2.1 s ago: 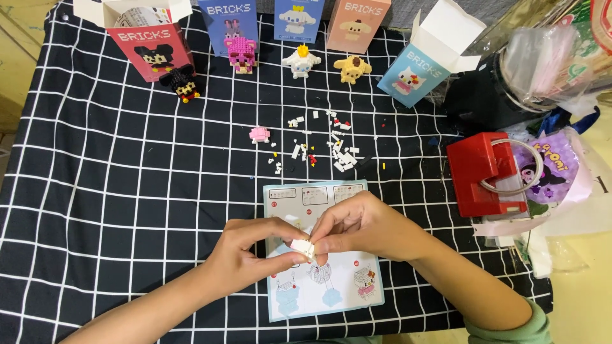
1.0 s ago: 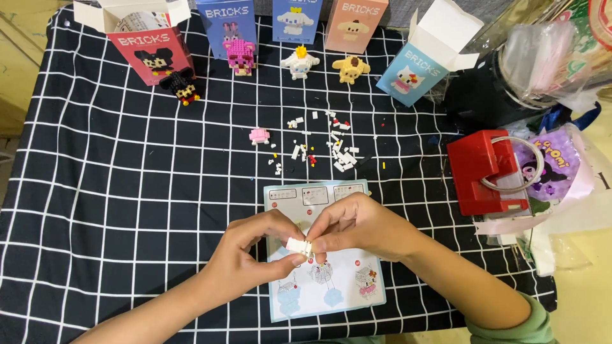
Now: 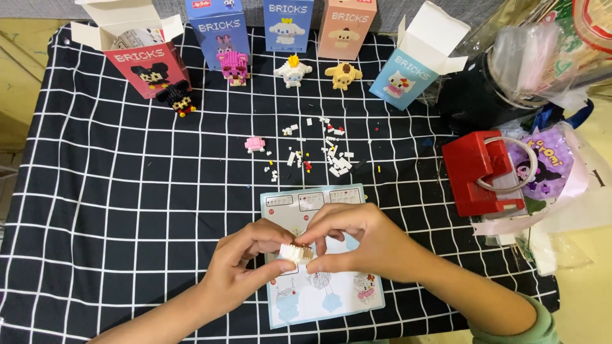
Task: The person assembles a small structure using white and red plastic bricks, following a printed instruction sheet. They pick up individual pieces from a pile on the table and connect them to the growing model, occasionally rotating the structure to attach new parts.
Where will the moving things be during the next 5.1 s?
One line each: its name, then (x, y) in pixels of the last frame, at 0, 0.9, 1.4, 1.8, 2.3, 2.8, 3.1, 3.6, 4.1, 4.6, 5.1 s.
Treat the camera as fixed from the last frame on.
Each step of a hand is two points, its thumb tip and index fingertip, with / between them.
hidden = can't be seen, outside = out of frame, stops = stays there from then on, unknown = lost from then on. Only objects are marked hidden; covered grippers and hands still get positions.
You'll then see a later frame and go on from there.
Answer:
white and red brick model: (295, 253) (293, 234) (294, 244) (296, 249) stops
left hand: (291, 268)/(288, 242) (288, 253)/(289, 247) (292, 263)/(291, 239) (298, 268)/(295, 242) (300, 266)/(294, 240) (301, 270)/(295, 242) (301, 268)/(295, 243) (301, 269)/(296, 244) (306, 272)/(299, 233) (305, 267)/(303, 238) (290, 269)/(306, 235)
right hand: (310, 272)/(296, 243) (361, 224)/(359, 224) (351, 239)/(357, 241) (319, 247)/(309, 241) (308, 250)/(303, 242) (307, 252)/(301, 244) (307, 251)/(303, 247) (301, 251)/(298, 245) (344, 223)/(332, 209) (350, 216)/(342, 205) (348, 218)/(342, 209)

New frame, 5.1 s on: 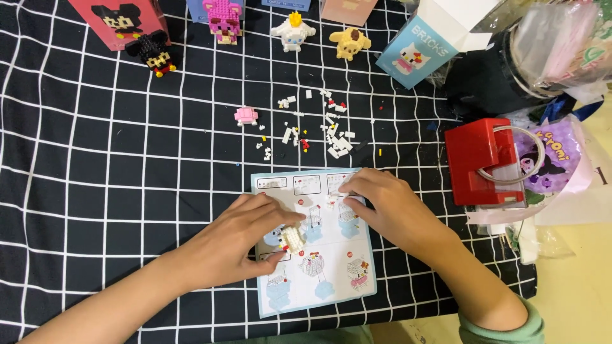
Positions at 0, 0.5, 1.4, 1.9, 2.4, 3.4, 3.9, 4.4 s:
white and red brick model: (293, 240) (295, 243) (295, 246) (295, 246) (292, 259) (294, 261) (294, 260) (300, 259)
small white brick: (337, 195) (334, 194) (297, 235) hidden hidden hidden hidden hidden
left hand: (283, 258)/(303, 222) (290, 263)/(300, 224) (296, 263)/(292, 227) (296, 264)/(300, 212) (303, 289)/(270, 274) (282, 276)/(289, 266) stops
right hand: (346, 204)/(340, 194) (344, 201)/(334, 191) (301, 242)/(299, 232) (303, 239)/(295, 232) (301, 264)/(298, 256) (305, 267)/(298, 258) (303, 266)/(299, 256) (332, 237)/(324, 232)

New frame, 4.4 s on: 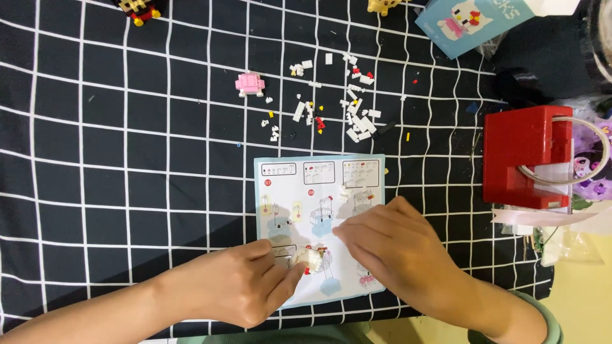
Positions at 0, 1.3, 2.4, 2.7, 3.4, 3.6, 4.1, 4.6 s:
small white brick: (344, 192) (344, 192) (344, 192) (344, 192) (344, 192) (342, 194) (337, 198) (330, 235)
left hand: (286, 276)/(299, 264) (287, 277)/(302, 264) (295, 278)/(313, 261) (292, 273)/(313, 261) (283, 266)/(311, 258) (283, 273)/(310, 261) (281, 270)/(308, 261) (284, 268)/(308, 254)
right hand: (348, 240)/(338, 234) (321, 268)/(317, 255) (317, 259)/(322, 260) (317, 260)/(320, 259) (352, 219)/(341, 205) (338, 226)/(324, 212) (350, 216)/(337, 211) (337, 241)/(334, 240)

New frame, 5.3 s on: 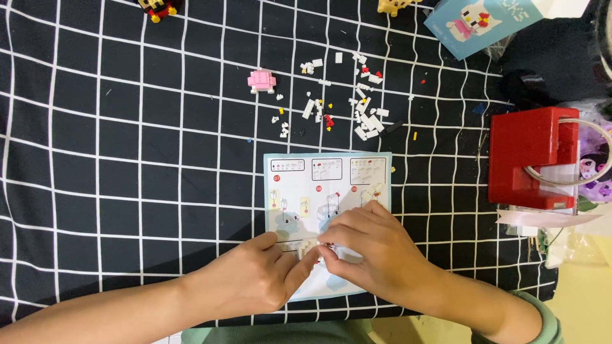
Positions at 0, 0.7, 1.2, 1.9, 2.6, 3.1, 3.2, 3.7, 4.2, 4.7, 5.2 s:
white and red brick model: (311, 250) (312, 250) (316, 247) (320, 244) (317, 245) (318, 248) (319, 248) (321, 253) (320, 252) (327, 251) (328, 249)
left hand: (293, 258)/(315, 247) (297, 268)/(318, 249) (303, 271)/(315, 253) (309, 310)/(310, 280) (291, 263)/(319, 246) (298, 259)/(319, 246) (299, 259)/(319, 248) (299, 266)/(321, 248) (297, 261)/(317, 246) stops
right hand: (319, 249)/(321, 242) (318, 247)/(324, 243) (324, 243)/(332, 247) (327, 242)/(336, 248) (325, 243)/(332, 249) (320, 247)/(321, 239) (320, 248)/(320, 240) (322, 246)/(323, 240) (322, 245)/(324, 240) (355, 217)/(356, 212) (359, 214)/(359, 203)

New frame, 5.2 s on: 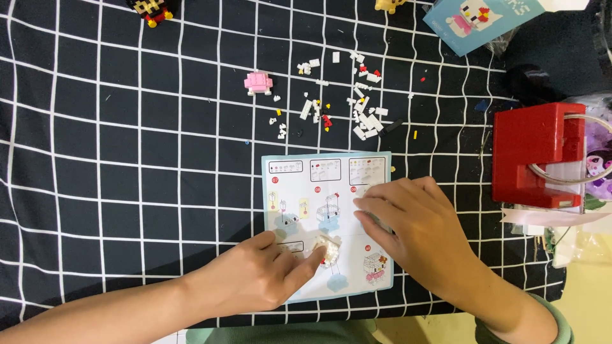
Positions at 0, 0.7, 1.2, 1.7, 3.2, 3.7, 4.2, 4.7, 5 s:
small white brick: hidden (363, 192) (370, 189) (379, 182) (344, 239) (330, 239) (318, 242) stops
right hand: (358, 215)/(358, 204) (369, 205)/(365, 193) (380, 198)/(372, 185) (392, 192)/(383, 176) (353, 244)/(349, 243) (334, 250)/(335, 240) (323, 246)/(325, 244) stops

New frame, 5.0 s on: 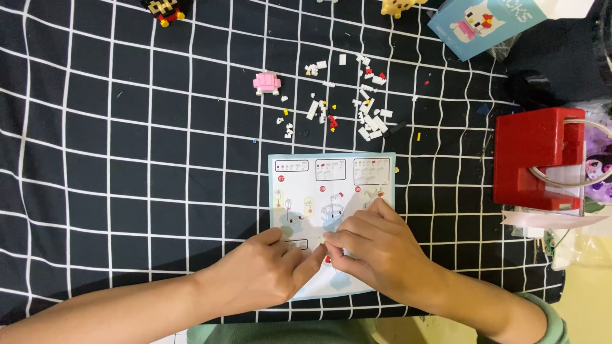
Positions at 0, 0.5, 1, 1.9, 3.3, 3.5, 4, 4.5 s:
white and red brick model: (326, 250) (326, 250) (328, 249) (328, 249) (323, 246) (321, 244) (306, 214) (287, 178)
left hand: (302, 255)/(322, 246) (299, 255)/(321, 246) (299, 254)/(319, 247) (299, 255)/(321, 246) (317, 264)/(313, 224) (312, 260)/(311, 228) (303, 240)/(300, 207) (287, 198)/(285, 170)
right hand: (327, 242)/(329, 242) (326, 244)/(331, 244) (331, 241)/(332, 243) (327, 244)/(330, 245) (349, 238)/(343, 226) (364, 228)/(362, 233) (369, 226)/(365, 223) (368, 233)/(369, 236)

